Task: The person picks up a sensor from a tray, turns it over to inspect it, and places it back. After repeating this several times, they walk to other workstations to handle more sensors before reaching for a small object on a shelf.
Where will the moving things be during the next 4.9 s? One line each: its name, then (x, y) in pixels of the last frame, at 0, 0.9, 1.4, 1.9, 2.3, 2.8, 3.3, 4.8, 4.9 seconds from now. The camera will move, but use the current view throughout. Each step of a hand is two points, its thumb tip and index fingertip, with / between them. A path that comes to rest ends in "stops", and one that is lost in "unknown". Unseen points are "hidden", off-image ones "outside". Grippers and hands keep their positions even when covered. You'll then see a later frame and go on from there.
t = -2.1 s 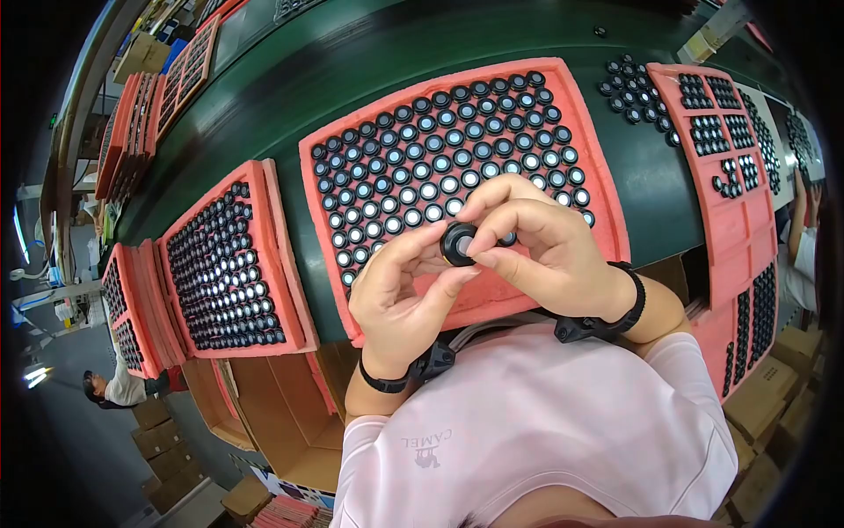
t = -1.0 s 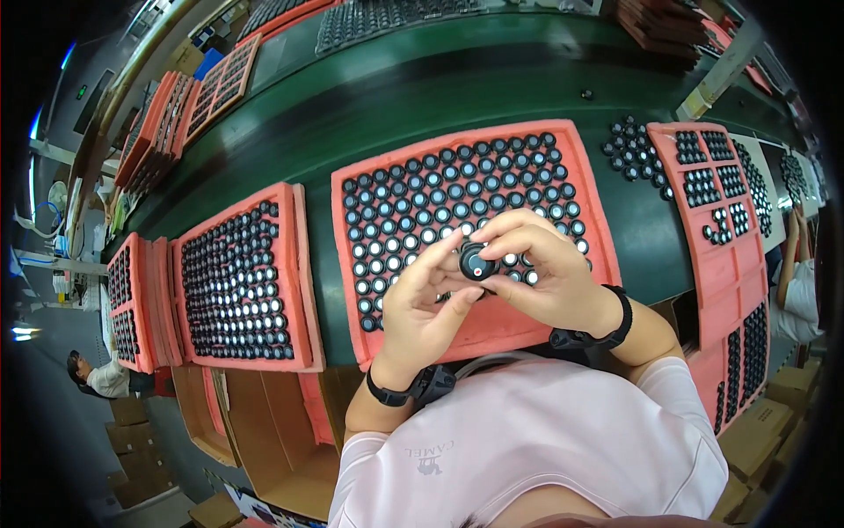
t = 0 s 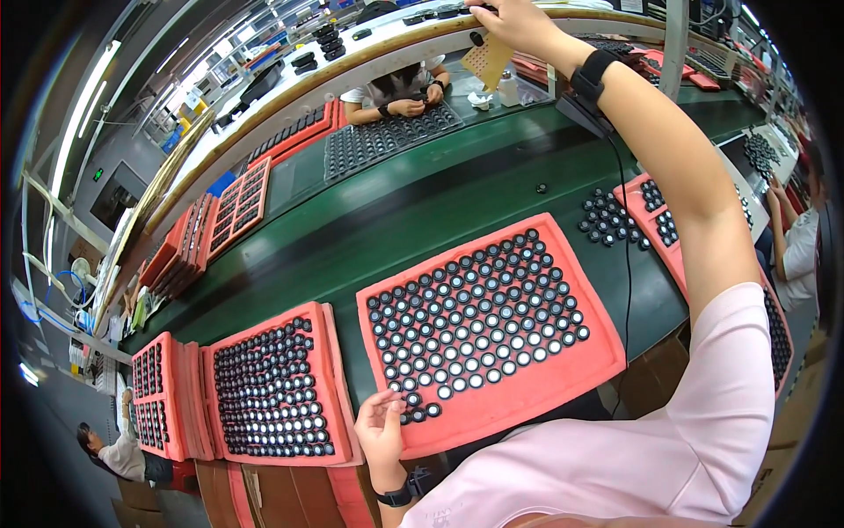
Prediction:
round black sensor: (541, 189) (527, 189) (560, 243) (593, 308) (604, 354) (600, 402) (566, 405) (518, 414) (517, 413)
left hand: (395, 400)/(392, 391) (422, 389)/(418, 378) (425, 380)/(419, 370) (453, 373)/(449, 363) (469, 385)/(467, 373) (467, 422)/(468, 412) (477, 421)/(475, 412) (522, 420)/(510, 393) (520, 419)/(509, 393)
right hand: (473, 9)/(479, 7) (525, 189)/(518, 186) (513, 200)/(510, 195) (584, 318)/(583, 307) (595, 361)/(594, 348) (591, 407)/(590, 398) (562, 414)/(561, 403) (531, 405)/(524, 387) (528, 410)/(522, 395)

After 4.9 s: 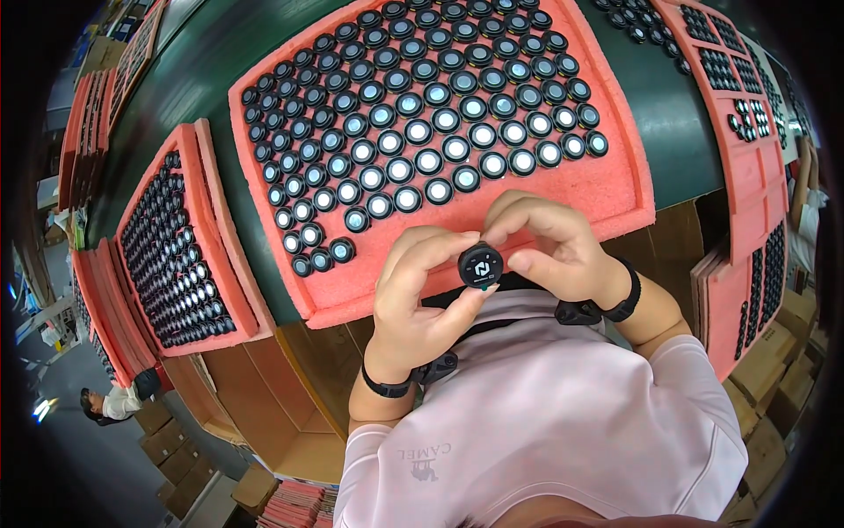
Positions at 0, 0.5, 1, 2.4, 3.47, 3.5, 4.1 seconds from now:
round black sensor: (480, 265) (483, 250) (476, 252) (334, 222) (336, 228) (336, 228) hidden
left hand: (486, 286)/(468, 238) (487, 279)/(462, 229) (472, 271)/(460, 225) (329, 228)/(319, 219) (343, 246)/(323, 218) (342, 245)/(322, 218) (337, 234)/(327, 208)
right hand: (503, 273)/(492, 244) (496, 252)/(483, 238) (491, 269)/(479, 236) (496, 258)/(486, 252) (491, 261)/(484, 257) (490, 261)/(483, 257) (483, 272)/(477, 262)

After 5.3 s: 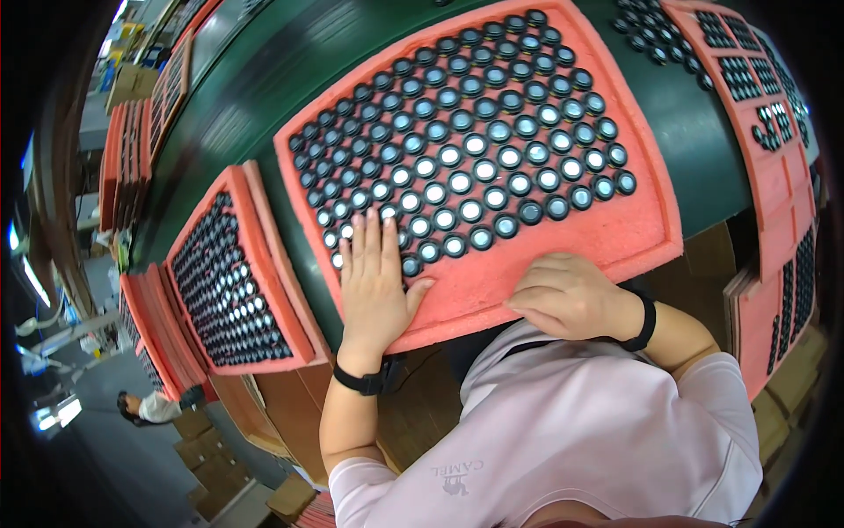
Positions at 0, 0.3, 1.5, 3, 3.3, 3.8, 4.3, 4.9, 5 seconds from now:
round black sensor: hidden outside outside (509, 381) (504, 368) (497, 311) (500, 315) stops
round black sensor: hidden hidden (654, 59) (554, 345) (543, 340) (536, 297) (538, 297) stops
left hand: (427, 277)/(385, 217) (430, 273)/(386, 215) (360, 31)/(349, 28) (528, 370)/(483, 333) (526, 363)/(481, 326) (501, 313)/(479, 281) (506, 315)/(493, 291) (514, 321)/(504, 298) (514, 322)/(499, 301)
right hand: (524, 310)/(517, 304) (526, 299)/(519, 296) (652, 68)/(659, 50) (553, 365)/(545, 325) (541, 362)/(528, 320) (535, 316)/(522, 280) unknown

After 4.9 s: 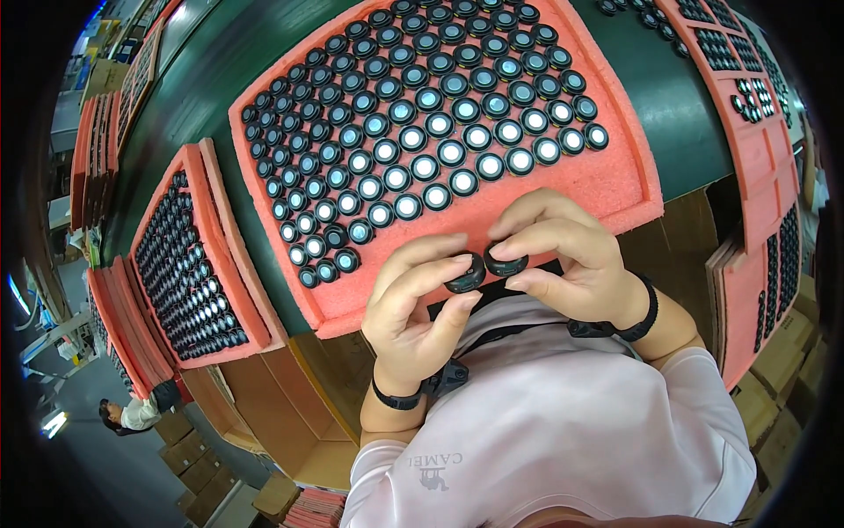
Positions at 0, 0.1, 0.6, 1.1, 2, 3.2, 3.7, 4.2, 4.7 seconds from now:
round black sensor: (463, 272) (459, 266) (463, 272) (462, 279) (462, 269) (333, 299) (341, 296) (362, 292) (390, 295)
round black sensor: (505, 257) (506, 250) (506, 255) (510, 260) (504, 258) (380, 254) (364, 257) stops
left hand: (476, 287)/(462, 259) (476, 289)/(456, 262) (475, 283)/(448, 255) (480, 291)/(460, 261) (472, 278)/(446, 246) (347, 308)/(308, 294) (351, 307)/(313, 290) (366, 306)/(335, 282) (400, 314)/(348, 275)
right hand: (511, 280)/(505, 254) (511, 282)/(504, 251) (511, 270)/(508, 231) (511, 274)/(499, 248) (512, 276)/(500, 236) (406, 269)/(378, 252) (387, 272)/(337, 244) (400, 260)/(353, 235) (416, 305)/(388, 289)

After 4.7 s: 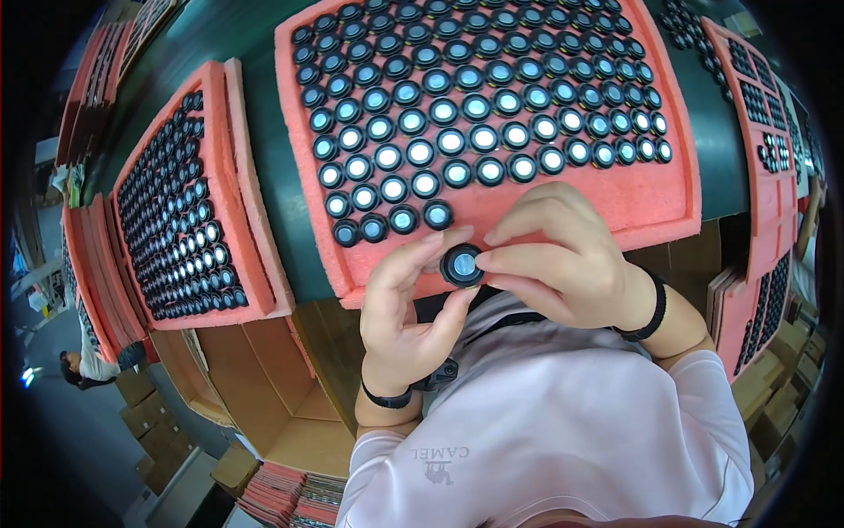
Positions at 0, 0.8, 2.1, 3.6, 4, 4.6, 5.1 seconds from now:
round black sensor: (463, 265) (551, 267) (496, 263) (439, 216) (471, 202) stops
left hand: (474, 288)/(433, 233) (539, 298)/(516, 235) (490, 286)/(448, 232) (448, 253)/(443, 237) (443, 247)/(441, 232) outside outside
right hand: (500, 279)/(488, 256) (556, 286)/(561, 280) (586, 315)/(606, 297) (494, 238)/(485, 225) (578, 209)/(580, 190) (683, 68)/(682, 35) (688, 103)/(682, 74)

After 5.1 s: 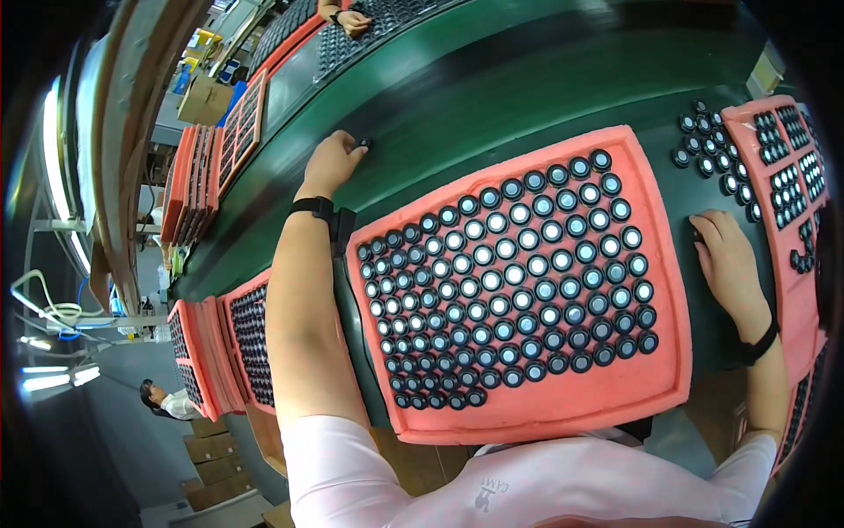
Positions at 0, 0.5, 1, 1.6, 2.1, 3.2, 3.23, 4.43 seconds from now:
round black sensor: (365, 143) (339, 150) (386, 441) (510, 433) (510, 432) (516, 429) stops
round black sensor: (696, 234) (727, 273) (630, 405) (544, 439) (541, 433) (544, 433) (546, 433) (539, 430)
left hand: (362, 148)/(349, 144) (346, 153)/(338, 149) (398, 439)/(385, 420) (512, 448)/(508, 438) (513, 445)/(489, 430) (517, 438)/(510, 424) (518, 440)/(511, 424) (520, 439)/(513, 431)
right hand: (706, 248)/(700, 217) (722, 285)/(722, 253) (623, 420)/(630, 398) (543, 450)/(538, 434) (541, 443)/(543, 428) (541, 444)/(539, 424) (542, 442)/(538, 423) (540, 440)/(534, 429)

